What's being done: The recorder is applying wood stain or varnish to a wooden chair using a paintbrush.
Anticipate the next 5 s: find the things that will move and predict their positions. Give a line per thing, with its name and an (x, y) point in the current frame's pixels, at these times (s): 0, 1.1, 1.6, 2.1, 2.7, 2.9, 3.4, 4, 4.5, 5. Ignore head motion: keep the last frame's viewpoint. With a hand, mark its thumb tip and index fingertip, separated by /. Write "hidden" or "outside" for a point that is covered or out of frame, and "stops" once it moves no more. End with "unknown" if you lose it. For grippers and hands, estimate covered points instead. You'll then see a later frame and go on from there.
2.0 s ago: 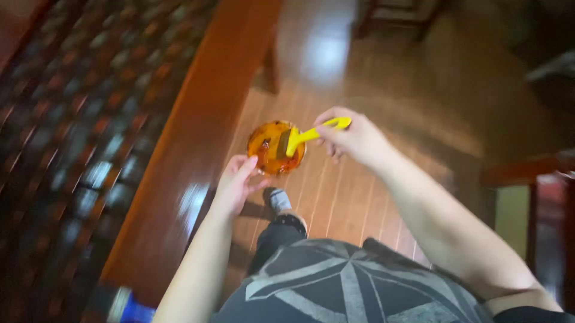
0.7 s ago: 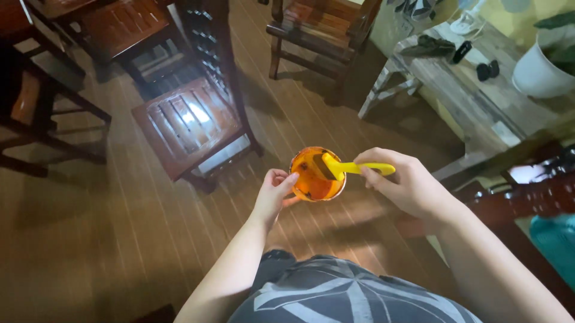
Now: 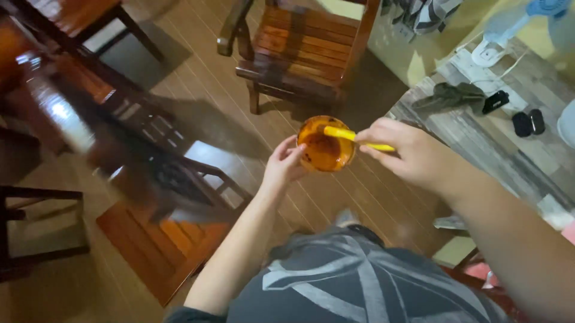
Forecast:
small orange varnish cup: (325, 144) (308, 84) (311, 82) (329, 85) (330, 91) (332, 88) (336, 64) (355, 19) (364, 4) (344, 21)
yellow-handled paintbrush: (352, 136) (339, 72) (339, 69) (353, 72) (361, 82) (363, 82) (355, 68) (387, 28) outside outside
left hand: (300, 148)/(296, 139) (295, 88)/(293, 79) (300, 85)/(297, 78) (315, 91)/(312, 82) (315, 96)/(313, 89) (316, 94)/(313, 87) (319, 64)/(320, 56) (338, 16)/(340, 12) (346, 4)/outside (328, 21)/(326, 18)
right hand: (365, 156)/(358, 142) (368, 72)/(363, 71) (362, 75)/(359, 74) (363, 83)/(362, 76) (391, 88)/(384, 87) (391, 93)/(385, 90) (365, 89)/(361, 84) (389, 51)/(389, 48) (409, 5)/outside outside

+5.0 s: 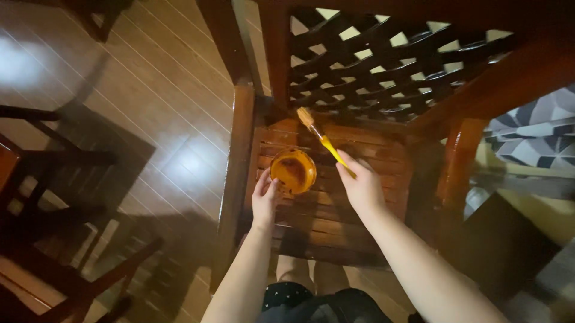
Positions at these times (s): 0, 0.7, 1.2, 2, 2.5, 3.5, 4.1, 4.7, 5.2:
small orange varnish cup: (293, 171) (295, 176) (302, 179) (306, 188) (292, 207) (312, 208) (332, 209) (333, 210) (337, 208)
yellow-handled paintbrush: (327, 144) (312, 136) (373, 142) (377, 161) (298, 146) (405, 162) (453, 152) (457, 142) (469, 143)
left hand: (276, 180)/(270, 169) (278, 181)/(275, 168) (283, 183)/(280, 172) (289, 191)/(283, 181) (276, 213)/(270, 203) (295, 214)/(289, 201) (315, 213)/(309, 199) (315, 213)/(311, 199) (319, 211)/(314, 195)
right hand: (338, 166)/(340, 150) (319, 157)/(322, 141) (379, 165)/(385, 151) (370, 174)/(376, 166) (306, 164)/(308, 155) (408, 184)/(413, 175) (452, 172)/(455, 164) (459, 158)/(460, 154) (481, 163)/(482, 154)

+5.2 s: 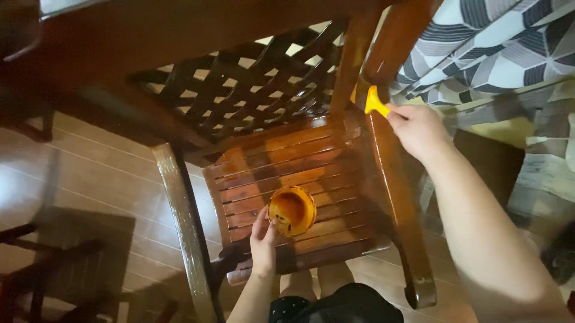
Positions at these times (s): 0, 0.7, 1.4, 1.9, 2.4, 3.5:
small orange varnish cup: (292, 211) (304, 213) (297, 209) (292, 211) (292, 212) (284, 188)
yellow-handled paintbrush: (375, 102) (399, 73) (386, 86) (378, 110) (380, 95) (318, 203)
left hand: (274, 222)/(267, 208) (285, 222)/(280, 207) (277, 220)/(271, 207) (272, 220)/(266, 207) (272, 222)/(266, 207) (259, 202)/(254, 186)
right hand: (391, 117)/(391, 107) (402, 117)/(413, 94) (379, 116)/(392, 102) (374, 131)/(383, 121) (382, 117)/(389, 108) (346, 225)/(340, 202)

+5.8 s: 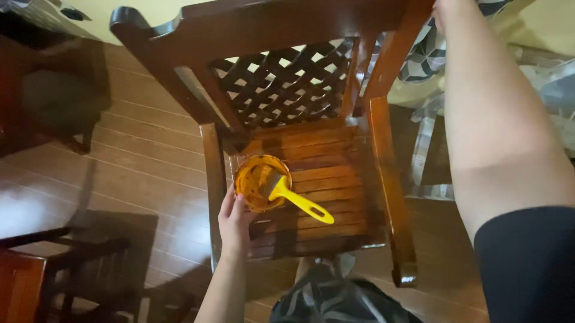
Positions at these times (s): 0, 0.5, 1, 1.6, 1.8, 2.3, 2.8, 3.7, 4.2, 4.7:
small orange varnish cup: (262, 183) (265, 188) (297, 218) (308, 258) (310, 264) (313, 273) (299, 260) (208, 186) (194, 171) (197, 165)
yellow-handled paintbrush: (291, 196) (294, 199) (330, 232) outside outside outside outside (218, 193) (192, 176) (193, 177)
left hand: (240, 195)/(238, 182) (242, 203)/(241, 190) (268, 235)/(267, 216) (276, 273)/(273, 245) (275, 278)/(272, 249) (288, 291)/(284, 259) (272, 283)/(269, 252) (190, 203)/(186, 191) (176, 185)/(175, 174) (181, 178)/(179, 167)

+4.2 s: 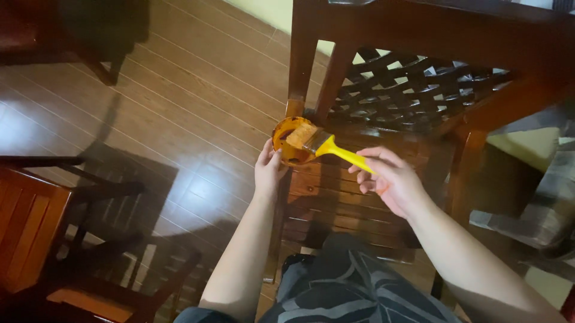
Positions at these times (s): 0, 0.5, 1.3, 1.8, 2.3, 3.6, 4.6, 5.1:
small orange varnish cup: (296, 141) (295, 135) (270, 153) (268, 157) (271, 157) (251, 158) (265, 144) (271, 146)
yellow-handled paintbrush: (333, 149) (332, 150) (319, 124) (314, 115) (318, 93) (308, 158) (347, 97) (319, 100)
left hand: (279, 151)/(272, 139) (281, 145)/(274, 133) (257, 167)/(247, 157) (254, 170)/(244, 161) (257, 170)/(248, 161) (238, 174)/(228, 165) (250, 159)/(241, 149) (255, 161)/(246, 150)
right hand: (371, 160)/(361, 154) (354, 171)/(341, 164) (325, 133)/(319, 134) (318, 119)/(313, 117) (327, 100)/(320, 99) (318, 163)/(314, 168) (361, 131)/(359, 122) (335, 109)/(336, 111)

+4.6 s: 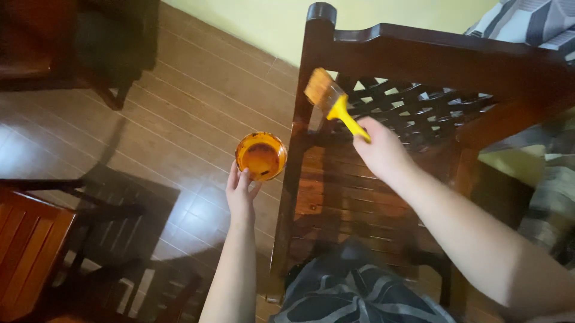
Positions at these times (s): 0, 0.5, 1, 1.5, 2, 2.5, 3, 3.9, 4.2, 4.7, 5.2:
small orange varnish cup: (261, 156) (267, 158) (263, 161) (262, 154) (261, 154) (273, 150) (275, 150) (289, 154) (300, 153) (321, 154) (338, 158)
yellow-handled paintbrush: (340, 109) (312, 112) (330, 66) (325, 74) (386, 94) (347, 104) (440, 118) (440, 101) (497, 124) (532, 127) (467, 123)
left hand: (246, 172)/(237, 161) (250, 174)/(242, 162) (247, 176)/(239, 164) (245, 171)/(238, 157) (245, 168)/(237, 155) (254, 165)/(245, 151) (257, 163)/(248, 148) (269, 167)/(264, 148) (280, 167)/(273, 149) (300, 166)/(293, 148) (318, 168)/(309, 150)
right hand: (354, 142)/(353, 134) (328, 121)/(330, 122) (350, 72)/(350, 74) (348, 88)/(346, 80) (397, 120)/(401, 104) (355, 133)/(358, 114) (443, 145)/(449, 130) (443, 130)/(447, 112) (502, 150)/(510, 136) (509, 159)/(521, 146) (455, 157)/(468, 138)

